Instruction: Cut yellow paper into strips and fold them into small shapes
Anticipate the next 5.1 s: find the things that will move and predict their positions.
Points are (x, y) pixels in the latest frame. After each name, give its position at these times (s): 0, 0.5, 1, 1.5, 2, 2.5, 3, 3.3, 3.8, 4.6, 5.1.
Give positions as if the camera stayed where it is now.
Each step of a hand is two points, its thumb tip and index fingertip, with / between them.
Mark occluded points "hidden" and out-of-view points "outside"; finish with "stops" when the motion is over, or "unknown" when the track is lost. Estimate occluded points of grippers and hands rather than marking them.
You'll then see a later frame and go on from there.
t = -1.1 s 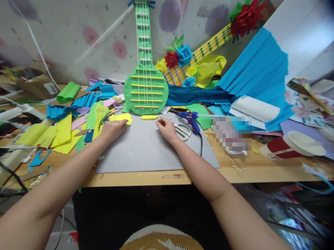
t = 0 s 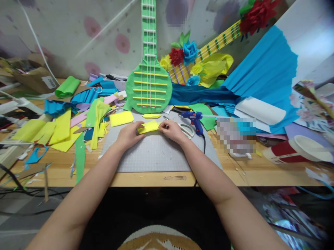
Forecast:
white-handled scissors: (186, 129) (186, 129) (186, 129) (186, 129) (177, 127) (177, 127) (177, 132) (177, 131) (164, 129) (167, 127) (169, 127)
small yellow paper piece: (150, 127) (148, 124) (149, 127) (153, 128) (146, 129) (146, 132) (145, 132) (146, 132) stops
left hand: (144, 135)/(144, 124) (131, 124)/(133, 120) (114, 120)/(115, 111) (150, 129)/(145, 119) (146, 126)/(140, 120) (146, 128)/(141, 119) (144, 128)/(140, 119) (144, 128)/(141, 119) (145, 129)/(141, 119) (145, 131)/(144, 123) (147, 131)/(144, 123)
right hand: (159, 130)/(160, 130) (162, 122)/(164, 123) (160, 126)/(161, 125) (161, 122)/(163, 122) (183, 130)/(181, 127) (178, 134)/(177, 129) (181, 135)/(174, 142) (182, 131)/(173, 141) (170, 128)/(162, 140) (169, 126)/(166, 137) (169, 125)/(167, 134)

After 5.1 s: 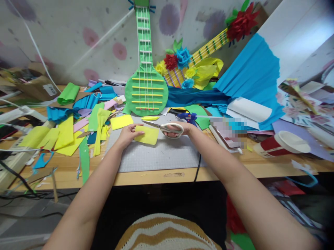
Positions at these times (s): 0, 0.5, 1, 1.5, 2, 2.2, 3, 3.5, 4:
white-handled scissors: (167, 128) (174, 124) (175, 124) (174, 124) (174, 124) (180, 127) stops
small yellow paper piece: (147, 135) (120, 113) (126, 122) (126, 121) (140, 107) (155, 126) (153, 131) stops
yellow paper sheet: hidden (123, 115) (131, 123) (126, 128) stops
left hand: (146, 133)/(144, 126) (118, 116)/(115, 109) (120, 129)/(120, 120) (124, 126)/(123, 128) (135, 116)/(135, 115) (150, 129)/(149, 130) (145, 131)/(144, 124) stops
right hand: (167, 126)/(166, 134) (174, 128)/(178, 127) (176, 128)/(179, 126) (175, 127)/(179, 125) (176, 126)/(177, 122) (167, 131)/(163, 116) (162, 131)/(162, 124) (163, 129)/(164, 122) (162, 128)/(163, 124)

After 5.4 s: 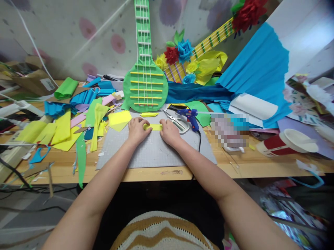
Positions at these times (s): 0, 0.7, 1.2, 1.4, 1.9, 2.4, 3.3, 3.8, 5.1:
left hand: (151, 128)/(149, 125) (148, 128)/(147, 125) (142, 125)/(141, 122) (149, 130)/(146, 126) (149, 128)/(147, 123) (149, 129)/(147, 123) (149, 130)/(150, 129) (150, 131)/(149, 128) (154, 130)/(151, 129)
right hand: (163, 128)/(160, 124) (156, 127)/(158, 122) (158, 124)/(157, 123) (157, 128)/(156, 122) (158, 128)/(154, 121) (158, 129)/(154, 123) (160, 130)/(156, 131) (157, 131)/(156, 132) (157, 129)/(159, 129)

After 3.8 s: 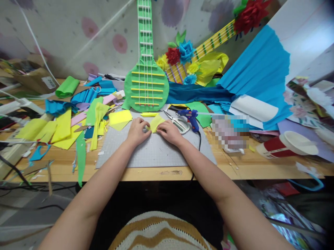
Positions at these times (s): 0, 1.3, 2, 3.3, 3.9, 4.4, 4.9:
right hand: (157, 131)/(156, 132) (157, 129)/(159, 129) (160, 128)/(159, 124) (160, 129)/(157, 131) stops

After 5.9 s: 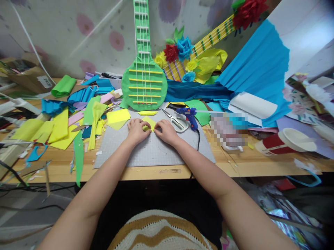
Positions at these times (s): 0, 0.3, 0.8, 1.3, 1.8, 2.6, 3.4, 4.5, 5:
left hand: (150, 130)/(149, 128) (144, 130)/(150, 128) (148, 130)/(149, 128) (150, 129)/(149, 128) (151, 130)/(149, 128) (136, 127)/(144, 122) (154, 131)/(149, 124) (143, 128)/(145, 128) (142, 129)/(144, 127)
right hand: (155, 130)/(155, 129) (153, 130)/(155, 129) (155, 131)/(155, 129) (155, 129)/(155, 130) (156, 130)/(155, 129) (161, 128)/(156, 128) (162, 128)/(157, 125) (151, 129)/(149, 130) (151, 127)/(153, 129)

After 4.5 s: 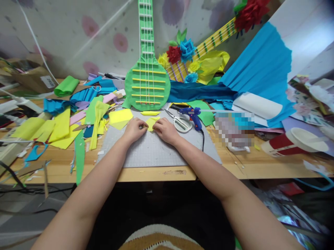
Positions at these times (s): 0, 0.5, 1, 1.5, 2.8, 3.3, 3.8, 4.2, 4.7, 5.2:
left hand: (146, 128)/(147, 128) (145, 129)/(147, 127) (146, 128)/(151, 127) (152, 127)/(151, 126) (148, 127)/(150, 125) (143, 127)/(150, 123) (142, 130)/(151, 122) (150, 129)/(151, 124) (150, 128)/(148, 118) (150, 127)/(148, 120)
right hand: (154, 129)/(152, 130) (154, 127)/(156, 129) (154, 127)/(156, 128) (155, 127)/(156, 128) (154, 128)/(156, 124) (163, 128)/(156, 124) (162, 128)/(156, 126) (160, 128)/(153, 128) (154, 127)/(154, 128) (155, 128)/(155, 127)

